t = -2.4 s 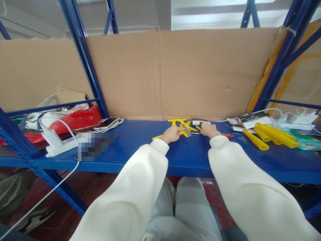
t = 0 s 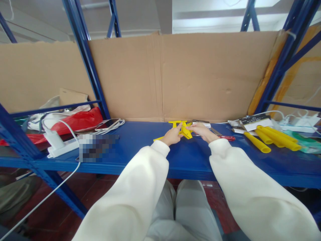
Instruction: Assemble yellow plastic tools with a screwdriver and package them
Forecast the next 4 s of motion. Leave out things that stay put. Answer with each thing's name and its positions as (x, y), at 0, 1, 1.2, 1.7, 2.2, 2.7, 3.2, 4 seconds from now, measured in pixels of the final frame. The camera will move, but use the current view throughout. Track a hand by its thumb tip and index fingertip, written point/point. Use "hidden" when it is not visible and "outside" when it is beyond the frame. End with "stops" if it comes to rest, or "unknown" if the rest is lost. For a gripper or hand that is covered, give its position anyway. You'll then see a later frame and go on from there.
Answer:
yellow plastic clamp plate: (186, 130) (186, 131) (186, 131) (188, 133) (188, 135) (189, 135) stops
left hand: (182, 135)/(183, 122) (183, 135)/(182, 122) (183, 135)/(183, 122) (183, 135)/(187, 129) (183, 136)/(187, 132) (184, 137)/(188, 133) (185, 139)/(188, 135) (184, 138)/(188, 136)
right hand: (182, 128)/(188, 131) (181, 128)/(188, 131) (181, 129)/(188, 130) (193, 123)/(194, 123) (210, 131)/(205, 128) (206, 130)/(200, 129) (200, 132)/(200, 132) (188, 131)/(186, 131)

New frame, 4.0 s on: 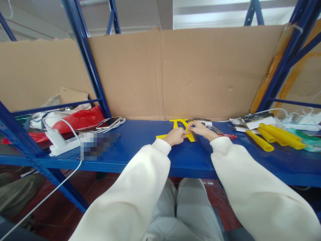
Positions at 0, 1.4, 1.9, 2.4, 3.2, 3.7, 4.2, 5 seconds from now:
yellow plastic scraper with handle: (178, 136) (175, 129) (173, 131) (174, 135) (175, 135) (175, 135) stops
yellow plastic clamp plate: (191, 136) (185, 124) (178, 120) (179, 126) stops
small metal screw: hidden hidden hidden hidden hidden (191, 124) (185, 126) (184, 126)
left hand: (185, 136)/(189, 135) (180, 127)/(181, 119) (180, 128)/(180, 125) (181, 132)/(182, 130) (181, 132)/(182, 130) (180, 131)/(181, 128) (182, 130)/(183, 127) (181, 129)/(183, 126)
right hand: (189, 129)/(187, 130) (203, 125)/(201, 125) unknown

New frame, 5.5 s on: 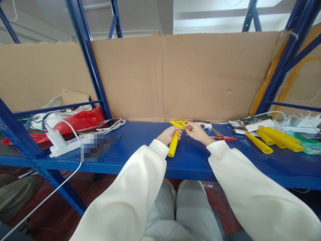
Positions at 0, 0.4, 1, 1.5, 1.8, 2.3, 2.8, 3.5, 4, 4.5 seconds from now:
red-handled screwdriver: (213, 138) (213, 138) (213, 138) (213, 138) (213, 138) (212, 137) (208, 134) (206, 132) stops
right hand: (186, 129)/(184, 129) (186, 129)/(182, 129) (184, 137)/(178, 132) (186, 132)/(180, 126) (203, 125)/(203, 126) (216, 141)/(220, 140) (211, 138)/(214, 136) (209, 135)/(212, 133) stops

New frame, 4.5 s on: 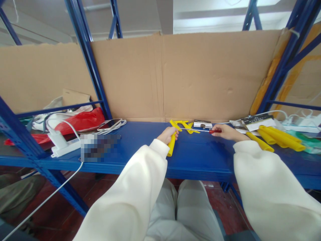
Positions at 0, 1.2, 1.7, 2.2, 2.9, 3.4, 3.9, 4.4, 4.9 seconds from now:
right hand: (209, 134)/(212, 133) (209, 129)/(207, 129) (206, 131)/(205, 130) stops

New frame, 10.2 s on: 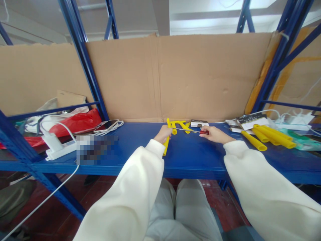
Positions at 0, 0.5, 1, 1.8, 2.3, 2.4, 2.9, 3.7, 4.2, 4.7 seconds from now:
yellow plastic scraper with handle: (168, 138) (168, 138) (168, 138) (167, 136) (174, 136) stops
yellow plastic clamp plate: (172, 127) (172, 126) (172, 126) (172, 126) (184, 128) (185, 129) stops
red-handled screwdriver: (198, 132) (198, 132) (198, 132) (202, 131) (204, 136) stops
left hand: (173, 132)/(174, 129) (172, 132)/(174, 130) (172, 132)/(174, 130) (171, 130)/(174, 128) (175, 134)/(179, 126) (175, 135)/(180, 128) (175, 135)/(181, 129) (176, 136)/(182, 128) (177, 136)/(184, 130) (179, 136)/(185, 130)
right hand: (200, 134)/(202, 134) (200, 134)/(203, 135) (200, 134)/(203, 133) (204, 133)/(205, 134) (207, 136)/(206, 137) (207, 136)/(206, 137) (205, 134)/(204, 135) (204, 131)/(199, 129) (203, 131)/(198, 130) (199, 133)/(199, 134)

